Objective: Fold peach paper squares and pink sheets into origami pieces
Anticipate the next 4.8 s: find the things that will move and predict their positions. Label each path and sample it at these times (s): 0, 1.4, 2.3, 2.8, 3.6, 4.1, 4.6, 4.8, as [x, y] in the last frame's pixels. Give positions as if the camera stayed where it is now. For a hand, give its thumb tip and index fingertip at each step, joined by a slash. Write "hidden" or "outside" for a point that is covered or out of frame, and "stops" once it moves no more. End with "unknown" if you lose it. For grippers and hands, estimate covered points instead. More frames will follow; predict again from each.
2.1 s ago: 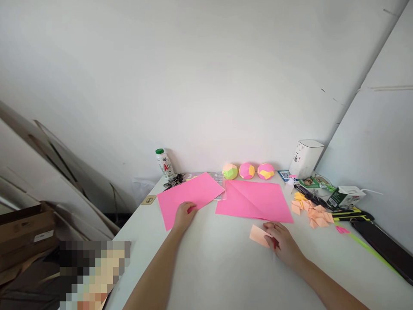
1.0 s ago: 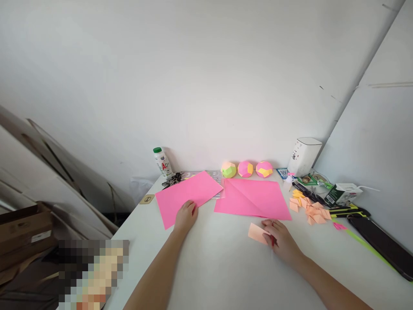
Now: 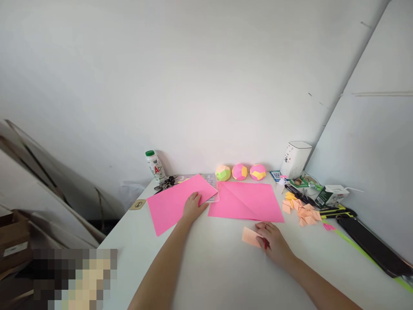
peach paper square: [252, 238] [251, 239] [252, 238] [299, 224] stops
thin red pen: [265, 245] [265, 246] [265, 246] hidden hidden outside outside [282, 307]
pink paper sheet: [179, 201] [178, 202] [174, 204] [173, 205] [216, 272] [251, 287] [261, 285] [267, 296]
left hand: [203, 202]/[201, 196] [202, 202]/[200, 197] [200, 201]/[199, 196] [200, 202]/[197, 197] [241, 294]/[247, 291] outside outside [234, 288]/[234, 292]
right hand: [260, 234]/[258, 241] [261, 234]/[261, 244] [258, 235]/[259, 242] [304, 224]/[303, 226] [254, 291]/[242, 271] [304, 294]/outside outside [257, 289]/[277, 294]

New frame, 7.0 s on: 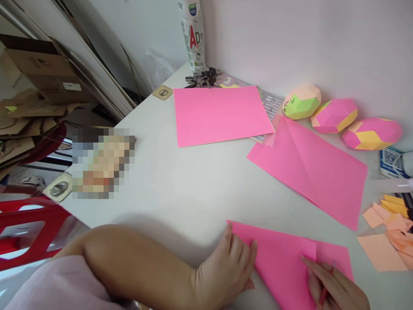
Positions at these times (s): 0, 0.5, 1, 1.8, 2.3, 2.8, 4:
pink paper sheet: [289, 264] [288, 263] [288, 263] [288, 262] [288, 263] [288, 265] [288, 274]
left hand: [255, 282]/[257, 241] [254, 282]/[256, 240] [253, 282]/[255, 240] [253, 282]/[255, 239] [252, 282]/[255, 238] [252, 283]/[254, 238] [245, 280]/[240, 233]
right hand: [315, 275]/[303, 257] [314, 276]/[302, 258] [312, 273]/[301, 257] [311, 272]/[299, 258] [311, 274]/[302, 254] [312, 273]/[303, 253] [320, 280]/[310, 251]

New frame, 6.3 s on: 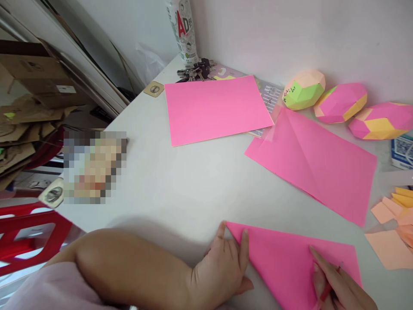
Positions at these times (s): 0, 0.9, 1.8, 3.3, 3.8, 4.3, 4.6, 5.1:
thin red pen: [328, 288] [327, 302] [326, 301] hidden hidden [322, 291] [322, 289] [318, 293]
pink paper sheet: [294, 264] [293, 275] [291, 275] [296, 257] [303, 274] [295, 278] [294, 274] [297, 284]
left hand: [251, 281]/[247, 231] [246, 264]/[234, 231] [245, 262]/[233, 231] [242, 265]/[236, 225] [235, 279]/[238, 229] [239, 282]/[238, 236] [243, 280]/[237, 236] [238, 278]/[247, 253]
right hand: [324, 277]/[314, 250] [330, 283]/[321, 248] [333, 288]/[322, 249] unknown

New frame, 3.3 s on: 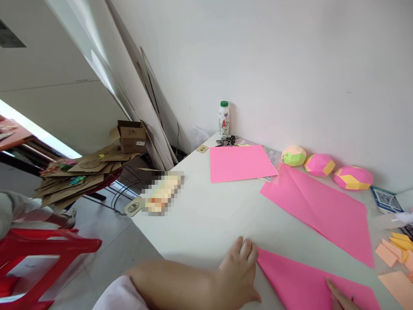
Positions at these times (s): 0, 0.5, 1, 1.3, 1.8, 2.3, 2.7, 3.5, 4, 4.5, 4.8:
pink paper sheet: [310, 283] [317, 296] outside [313, 307] outside outside outside outside outside outside outside
left hand: [264, 296]/[255, 253] [258, 307]/[257, 255] outside/[257, 265] outside/[257, 264] [261, 309]/[267, 279] outside/[277, 305] outside outside outside outside/[273, 299] [259, 262]/[254, 272]

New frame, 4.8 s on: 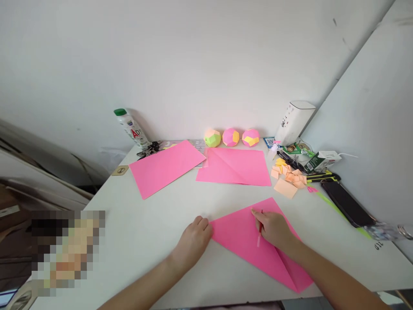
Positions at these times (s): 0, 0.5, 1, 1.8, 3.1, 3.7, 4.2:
thin red pen: [260, 230] [261, 230] [254, 228] [230, 242] [278, 282] [266, 276] [265, 277]
pink paper sheet: [255, 239] [257, 239] [257, 240] [254, 229] [254, 232] [244, 226] [246, 225]
left hand: [207, 230]/[206, 240] [216, 231]/[228, 224] [231, 237]/[237, 217] [230, 244]/[235, 214] [224, 240]/[232, 213] [187, 217]/[182, 194] [211, 216]/[216, 203]
right hand: [265, 224]/[249, 214] [266, 224]/[249, 213] [257, 219]/[248, 215] [238, 234]/[225, 215] [285, 273]/[266, 251] [271, 264]/[253, 248] [273, 266]/[253, 248]

